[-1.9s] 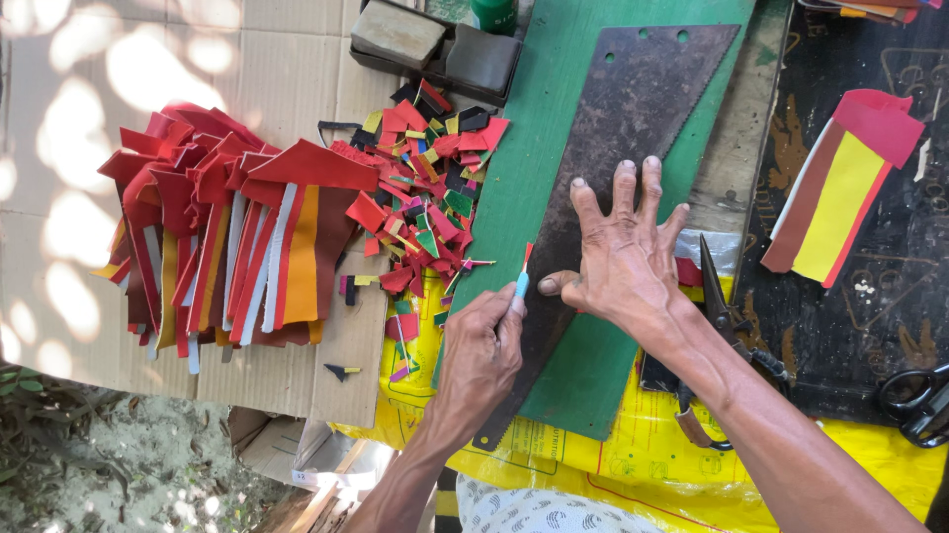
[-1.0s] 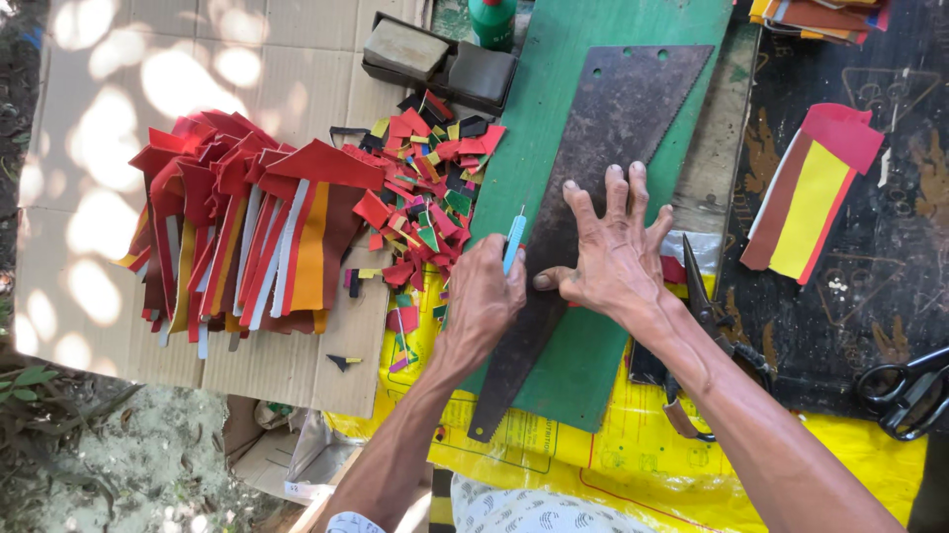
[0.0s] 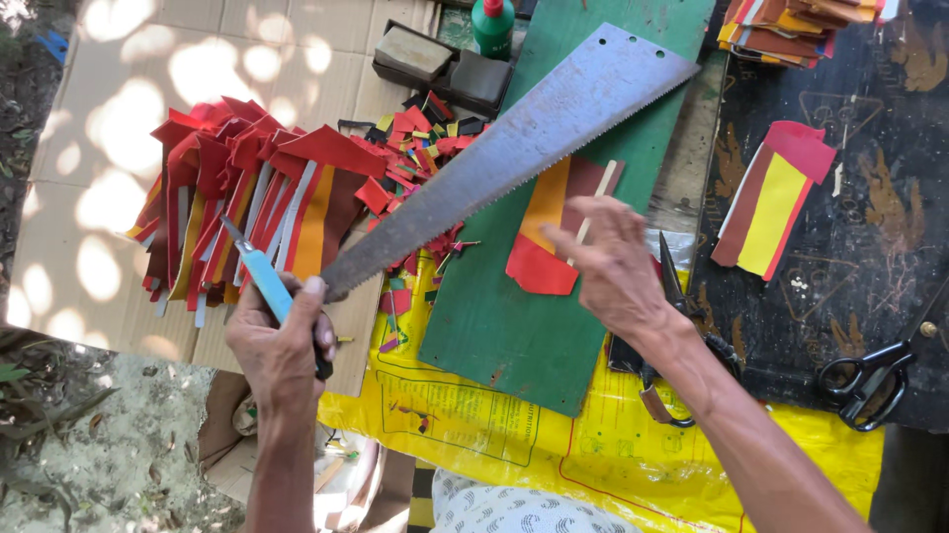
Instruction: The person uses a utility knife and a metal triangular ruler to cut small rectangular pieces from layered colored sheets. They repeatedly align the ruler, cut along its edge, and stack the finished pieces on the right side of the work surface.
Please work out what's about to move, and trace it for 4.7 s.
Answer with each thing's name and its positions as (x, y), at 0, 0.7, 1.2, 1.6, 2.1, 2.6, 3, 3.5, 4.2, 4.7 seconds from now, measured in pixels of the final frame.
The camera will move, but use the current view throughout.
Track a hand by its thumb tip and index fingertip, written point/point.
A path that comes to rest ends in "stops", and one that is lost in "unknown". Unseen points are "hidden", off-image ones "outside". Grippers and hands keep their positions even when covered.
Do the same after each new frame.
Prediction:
light blue utility knife: (268, 284) (345, 313) (395, 353) (327, 277) (302, 225) (300, 238) (446, 276) (426, 354) (339, 267) (460, 373)
dark tapered metal saw blade: (519, 145) (537, 165) (537, 193) (549, 188) (549, 188) (549, 188) (549, 188) (549, 188) (535, 146) (588, 194)
red-topped sheet with cream, brown and orange stripes: (560, 225) (899, 173) (782, 185) (797, 203) (787, 189) (792, 195) (786, 201) stops
red-topped sheet with white, red, orange and brown stripes: (325, 207) (325, 207) (325, 207) (325, 207) (321, 197) (334, 203) (515, 215) (591, 255) (583, 262) (564, 235)
left hand: (314, 282)/(301, 288) (375, 321)/(369, 313) (416, 355)/(407, 349) (337, 280)/(320, 282) (317, 244)/(291, 242) (310, 251)/(286, 251) (485, 290)/(477, 294) (451, 372)/(415, 347) (376, 300)/(353, 289) (481, 385)/(486, 394)
right hand: (590, 259)/(549, 228) (912, 141)/outside (759, 222)/(825, 196) (788, 240)/(818, 232) (780, 239)/(818, 228) (803, 245)/(843, 232) (657, 302)/(672, 262) (563, 337)/(597, 276) (574, 353)/(587, 310) (563, 321)/(570, 287)

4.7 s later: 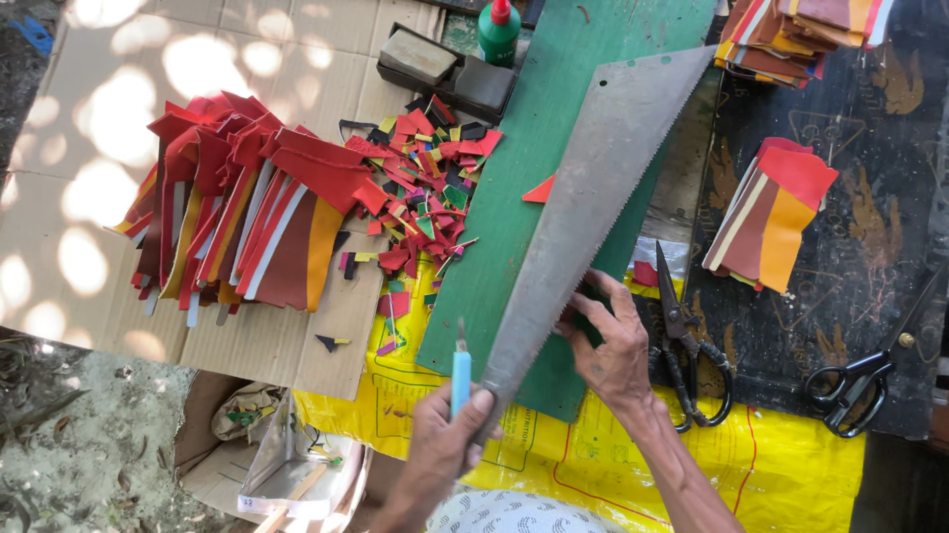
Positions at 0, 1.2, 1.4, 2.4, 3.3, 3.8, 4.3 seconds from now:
red-topped sheet with white, red, orange and brown stripes: (564, 244) (529, 254) stops
right hand: (564, 329)/(571, 295) (565, 326)/(584, 287) (574, 322)/(588, 278) (556, 218)/(568, 183) (558, 218)/(565, 182) (569, 307)/(566, 182) (573, 312)/(568, 185)

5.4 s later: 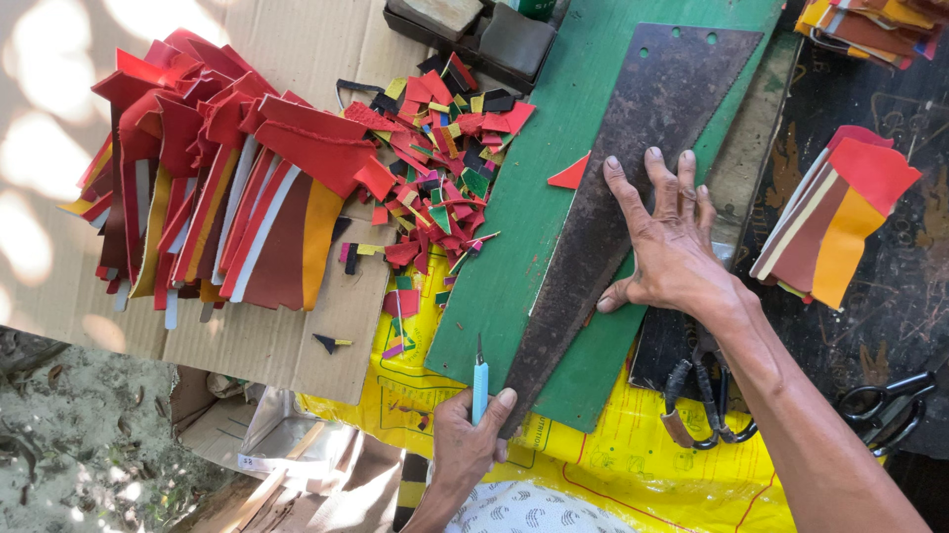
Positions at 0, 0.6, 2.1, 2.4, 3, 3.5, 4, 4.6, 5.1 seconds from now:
light blue utility knife: (480, 392) (479, 397) (585, 183) (586, 189) (566, 236) (585, 187) (584, 192) (566, 238) (585, 186)
left hand: (510, 393)/(504, 418) (510, 397)/(506, 421) (590, 191)/(591, 195) (585, 201)/(582, 202) (563, 248)/(560, 245) (585, 188)/(583, 190) (581, 201)/(581, 204) (563, 248)/(565, 238) (584, 194)/(583, 195)
right hand: (599, 314)/(611, 169) (573, 277)/(607, 169) (600, 252)/(611, 161) (597, 252)/(611, 159) stops

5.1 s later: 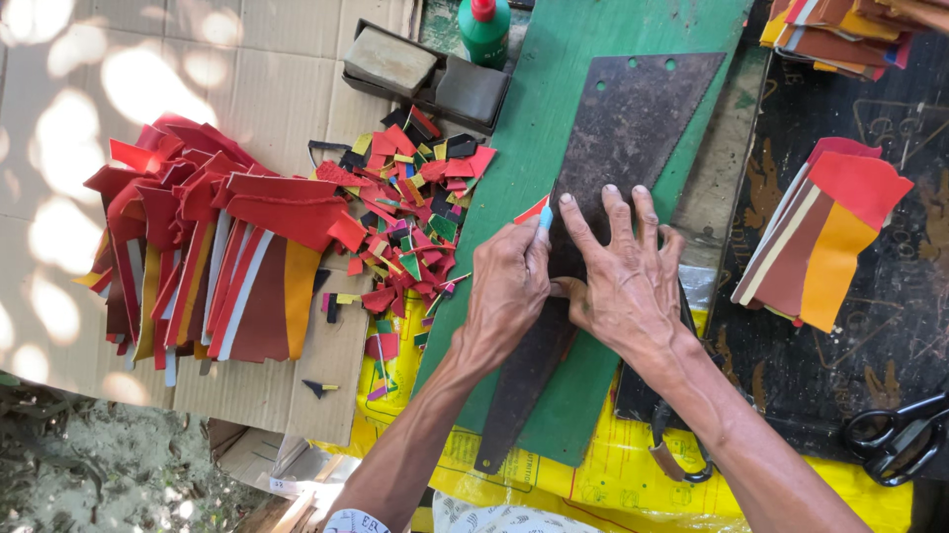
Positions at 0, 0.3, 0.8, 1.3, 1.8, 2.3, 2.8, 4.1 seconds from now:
light blue utility knife: (544, 225) (544, 227) (529, 274) (542, 223) (536, 241) (523, 201) (444, 414) (309, 328)
dark tapered metal saw blade: (587, 227) (589, 222) (591, 218) (585, 223) (584, 224) (578, 223) (580, 225) (493, 221)
red-topped sheet with white, red, orange and brown stripes: hidden hidden hidden hidden hidden hidden (569, 330) (577, 274)
left hand: (543, 234)/(544, 234) (540, 244)/(541, 245) (526, 288)/(528, 285) (541, 230)/(543, 224) (536, 259)/(533, 264) (529, 209)/(512, 205) (465, 425)/(445, 424) (338, 354)/(349, 330)
right hand: (563, 290)/(565, 200) (565, 288)/(566, 198) (555, 288)/(566, 198) (558, 286)/(564, 197) (557, 284)/(565, 193) (551, 279)/(564, 191) (555, 271)/(573, 201) (572, 337)/(532, 309)

